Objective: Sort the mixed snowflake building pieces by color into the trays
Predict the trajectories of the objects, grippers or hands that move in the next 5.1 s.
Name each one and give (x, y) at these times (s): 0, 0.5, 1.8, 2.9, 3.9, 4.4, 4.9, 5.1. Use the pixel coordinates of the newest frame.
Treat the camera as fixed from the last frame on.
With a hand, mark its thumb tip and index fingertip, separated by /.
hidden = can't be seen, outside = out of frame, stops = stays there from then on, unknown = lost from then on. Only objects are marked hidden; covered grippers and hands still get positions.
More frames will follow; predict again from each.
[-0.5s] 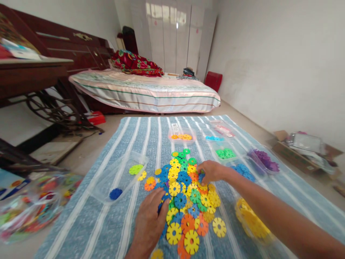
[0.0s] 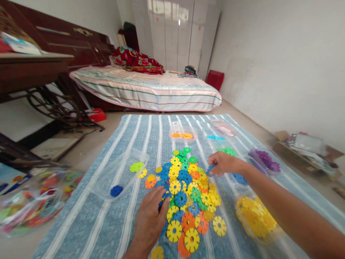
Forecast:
green snowflake pieces: (187, 150) (187, 150) (181, 151) (216, 144) hidden hidden hidden hidden
right hand: (211, 174)/(215, 169) (210, 163)/(210, 159) (185, 156)/(185, 150) (216, 149)/(214, 144) (190, 150)/(191, 155) (195, 158)/(194, 158) (224, 180)/(222, 180) (195, 173)/(197, 170)

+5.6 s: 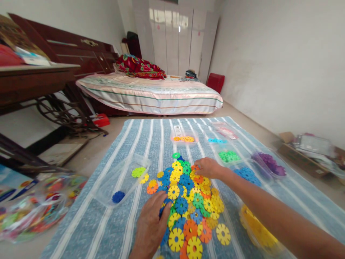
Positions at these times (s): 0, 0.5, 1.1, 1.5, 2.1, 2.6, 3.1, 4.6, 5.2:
yellow snowflake piece: (194, 173) (192, 174) (247, 206) hidden hidden hidden hidden hidden hidden
bunch of yellow snowflake pieces: hidden hidden (206, 180) (206, 180) (211, 184) (214, 186) (215, 187) (217, 183) (212, 186)
right hand: (196, 173)/(196, 170) (196, 180)/(195, 174) (250, 201)/(242, 198) (220, 215)/(206, 185) (217, 198)/(208, 182) (216, 194)/(208, 182) (220, 191)/(218, 191) (221, 183)/(217, 186) (211, 191)/(211, 185)

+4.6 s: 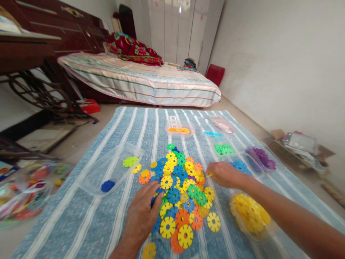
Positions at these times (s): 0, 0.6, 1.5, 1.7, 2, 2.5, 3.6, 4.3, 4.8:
bunch of yellow snowflake pieces: (210, 175) (205, 178) (233, 184) (242, 200) hidden hidden hidden hidden hidden
orange snowflake pieces: hidden hidden (201, 177) (201, 177) (199, 167) (201, 175) (204, 168) hidden hidden
bunch of green snowflake pieces: (181, 158) (181, 158) (181, 158) (181, 158) (181, 158) (181, 158) (181, 158) (179, 158) (187, 154)
right hand: (214, 175)/(211, 178) (204, 183)/(205, 177) (239, 183)/(242, 191) (244, 191)/(245, 194) (201, 175)/(201, 167) (202, 183)/(202, 173) (207, 173)/(202, 169) (181, 169)/(180, 157) (188, 154)/(194, 156)

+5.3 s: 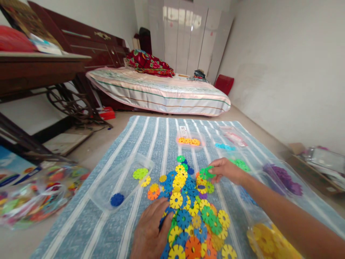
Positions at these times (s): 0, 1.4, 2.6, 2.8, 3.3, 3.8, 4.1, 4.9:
dark blue snowflake pieces: (189, 168) (188, 166) (184, 165) (184, 165) (179, 163) (144, 179) (117, 192) (117, 192)
small green snowflake piece: (181, 159) (181, 159) (181, 159) (181, 159) (181, 159) (181, 159) (181, 159) (176, 172)
left hand: (171, 215)/(170, 204) (191, 186)/(187, 180) (185, 183)/(185, 180) (181, 192)/(182, 187) (158, 221)/(159, 214) (155, 224)/(156, 213) (156, 223)/(155, 214) (156, 219)/(156, 211)
right hand: (208, 171)/(208, 173) (189, 175)/(182, 164) (186, 167)/(183, 165) (186, 166)/(184, 165) (180, 163)/(177, 168) (113, 198)/(113, 197) (128, 173)/(132, 174) (182, 176)/(176, 175)

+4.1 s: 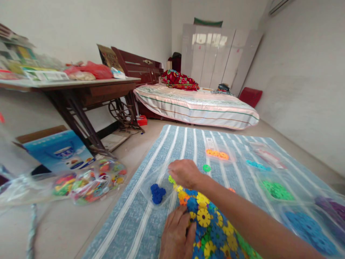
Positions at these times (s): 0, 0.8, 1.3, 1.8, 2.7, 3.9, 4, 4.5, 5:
small green snowflake piece: (206, 168) (206, 180) (216, 176) (273, 187) hidden hidden hidden hidden hidden
small orange snowflake piece: (232, 191) (232, 191) (232, 191) (232, 191) (232, 191) (233, 189) (233, 189) (233, 187) (237, 151)
left hand: (193, 224)/(192, 215) (193, 221)/(192, 212) (194, 219)/(192, 209) (197, 219)/(193, 209) (201, 223)/(198, 213) stops
right hand: (172, 172)/(173, 173) (214, 184)/(207, 183) (218, 181)/(218, 176) (265, 178)/(263, 175) (240, 197)/(236, 190) (240, 197)/(233, 192) (240, 197)/(232, 191) (240, 192)/(233, 187) (238, 152)/(236, 155)

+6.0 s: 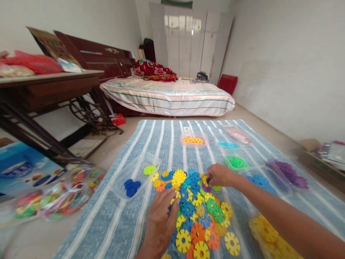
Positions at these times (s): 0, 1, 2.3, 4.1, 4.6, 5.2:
dark blue snowflake piece: (209, 180) (133, 169) (137, 175) stops
light blue snowflake pieces: (191, 173) (191, 173) (199, 175) (188, 176) (205, 161) (222, 142)
left hand: (177, 201)/(178, 194) (133, 171)/(132, 167) (158, 205)/(159, 201) (163, 204)/(164, 200) stops
right hand: (211, 186)/(211, 181) (193, 185)/(194, 180) (205, 172)/(201, 178) (190, 179)/(186, 177) (204, 159)/(203, 155) (221, 138)/(221, 140)

